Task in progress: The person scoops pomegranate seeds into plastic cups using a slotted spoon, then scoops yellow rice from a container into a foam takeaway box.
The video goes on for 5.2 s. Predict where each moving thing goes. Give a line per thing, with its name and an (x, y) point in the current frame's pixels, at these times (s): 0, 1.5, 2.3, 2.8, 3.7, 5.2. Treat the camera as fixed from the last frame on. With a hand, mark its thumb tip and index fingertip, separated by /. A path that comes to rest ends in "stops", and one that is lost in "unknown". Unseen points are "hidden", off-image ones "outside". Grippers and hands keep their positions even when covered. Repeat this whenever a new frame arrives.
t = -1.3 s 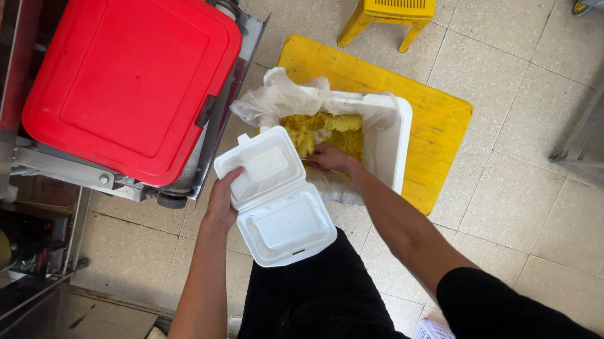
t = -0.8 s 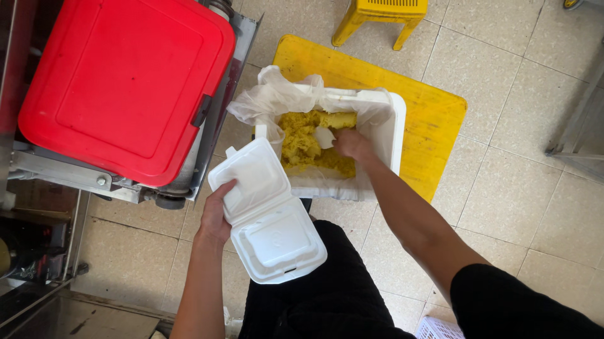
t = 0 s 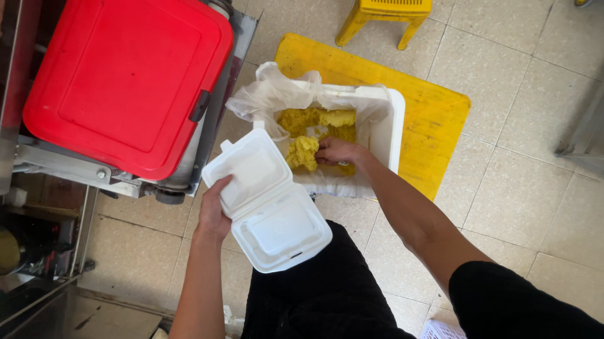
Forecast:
white foam takeaway box: (265, 201) (276, 213) (266, 214) (269, 206) (269, 204) (292, 188)
white plastic rice paddle: (314, 151) (267, 187) (332, 120) (330, 130) (312, 132) (347, 145)
left hand: (226, 176)/(234, 170) (235, 181)/(241, 155) (197, 183)/(231, 174) (198, 179)/(233, 171) (197, 181)/(231, 172) (215, 165)/(252, 147)
right hand: (315, 155)/(319, 159) (301, 220)/(286, 180) (333, 143)/(337, 139) (345, 147)/(342, 140) (329, 143)/(325, 137) (360, 169)/(351, 157)

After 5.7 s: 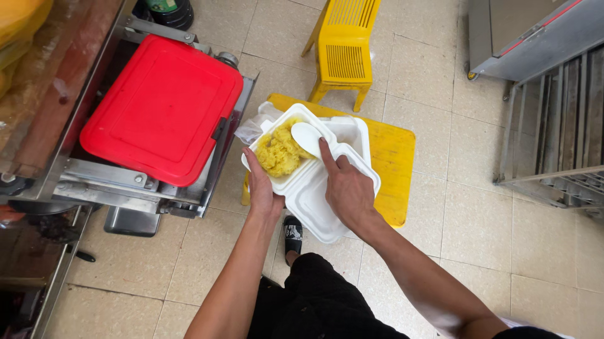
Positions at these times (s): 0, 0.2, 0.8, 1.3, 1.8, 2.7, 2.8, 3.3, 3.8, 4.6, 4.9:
white foam takeaway box: (307, 171) (289, 171) (236, 202) (252, 216) (280, 206) (281, 204) (283, 203) (283, 202) (282, 204) (298, 165) (293, 172)
white plastic rice paddle: (310, 141) (316, 125) (243, 136) (308, 165) (313, 143) (303, 149) (302, 154) (308, 167) (302, 172) (286, 152) (270, 165)
left hand: (243, 149)/(268, 138) (218, 153)/(248, 139) (162, 213)/(179, 194) (171, 216)/(207, 194) (218, 185)/(250, 179) (222, 188)/(248, 184) (221, 188)/(248, 183) (221, 190)/(246, 185) (221, 192)/(247, 185) (229, 156)/(255, 143) (213, 169)/(239, 151)
right hand: (333, 174)/(324, 136) (329, 155)/(328, 124) (246, 131)/(246, 127) (318, 174)/(323, 173) (326, 152)/(323, 148) (319, 154)/(310, 148) (318, 156)/(308, 153) (319, 167)/(314, 167) (315, 172)/(312, 175) (308, 161)/(301, 151) (294, 190)/(290, 169)

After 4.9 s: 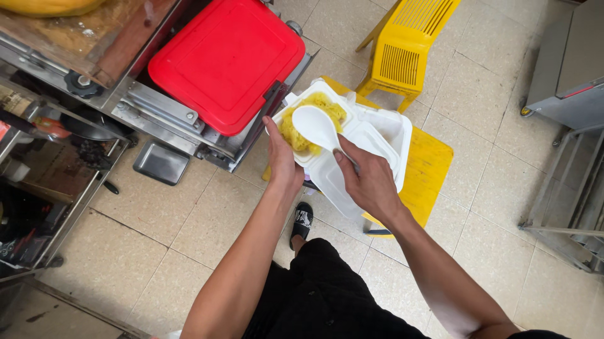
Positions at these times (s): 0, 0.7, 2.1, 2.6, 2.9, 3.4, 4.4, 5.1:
white foam takeaway box: (334, 147) (256, 185) outside outside outside outside outside hidden
white foam takeaway box: hidden hidden outside outside outside outside (46, 316) (285, 159)
white plastic rice paddle: (319, 129) (255, 169) outside outside outside outside (36, 316) (368, 120)
left hand: (262, 121)/(287, 115) (186, 140)/(230, 122) outside outside outside outside (55, 299)/(83, 257) (220, 151)/(249, 142)
right hand: (337, 158)/(337, 138) (296, 181)/(271, 162) outside outside outside outside outside/(56, 308) (374, 136)/(375, 133)

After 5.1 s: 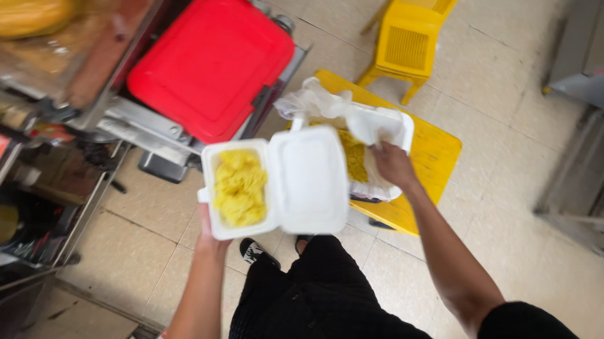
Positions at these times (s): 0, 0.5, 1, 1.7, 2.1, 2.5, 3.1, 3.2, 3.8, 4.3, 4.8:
white foam takeaway box: (275, 185) (304, 218) (309, 203) (311, 202) (310, 202) (310, 205) (310, 190) (317, 186) (301, 200) stops
white plastic rice paddle: (364, 131) (329, 129) (327, 142) (331, 148) (331, 156) (320, 161) (350, 147) (359, 142) (353, 149) (338, 144) (315, 136)
left hand: (207, 181)/(237, 168) (263, 188)/(279, 189) (265, 186)/(285, 187) (265, 187)/(284, 186) (264, 184)/(283, 184) (266, 188)/(284, 188) (261, 177)/(281, 172) (267, 173)/(286, 169) (250, 181)/(272, 178) (246, 191)/(266, 186) (245, 187)/(266, 182)
right hand: (371, 148)/(373, 144) (346, 132)/(336, 126) (344, 142)/(336, 143) (348, 146)/(336, 146) (347, 158)/(336, 155) (335, 163)/(328, 161) (368, 156)/(359, 157) (377, 155)/(367, 151) (364, 154)/(363, 152) (347, 150)/(345, 146) (322, 142)/(320, 144)

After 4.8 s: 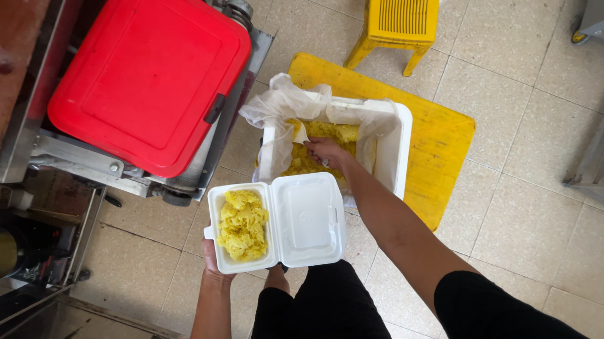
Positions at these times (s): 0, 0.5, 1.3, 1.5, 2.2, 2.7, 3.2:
white foam takeaway box: (276, 223) (268, 178) (315, 159) (316, 166) (230, 198) (208, 271) (206, 290)
white plastic rice paddle: (300, 134) (363, 133) (311, 147) (281, 172) (293, 196) (301, 212) (301, 212)
red cooler lid: (149, 81) (149, 81) (149, 81) (149, 81) (149, 81) (165, 84) (165, 86)
left hand: (211, 218)/(237, 205) (203, 196)/(237, 175) (249, 169)/(280, 144) (246, 175)/(278, 150) (145, 237)/(172, 206) (126, 319)/(144, 287) outside/(142, 308)
right hand: (305, 143)/(304, 144) (371, 156)/(364, 155) (331, 245)/(320, 189) (320, 253)/(285, 201) (301, 122)/(302, 92) (236, 42)/(240, 47) (234, 40)/(236, 47)

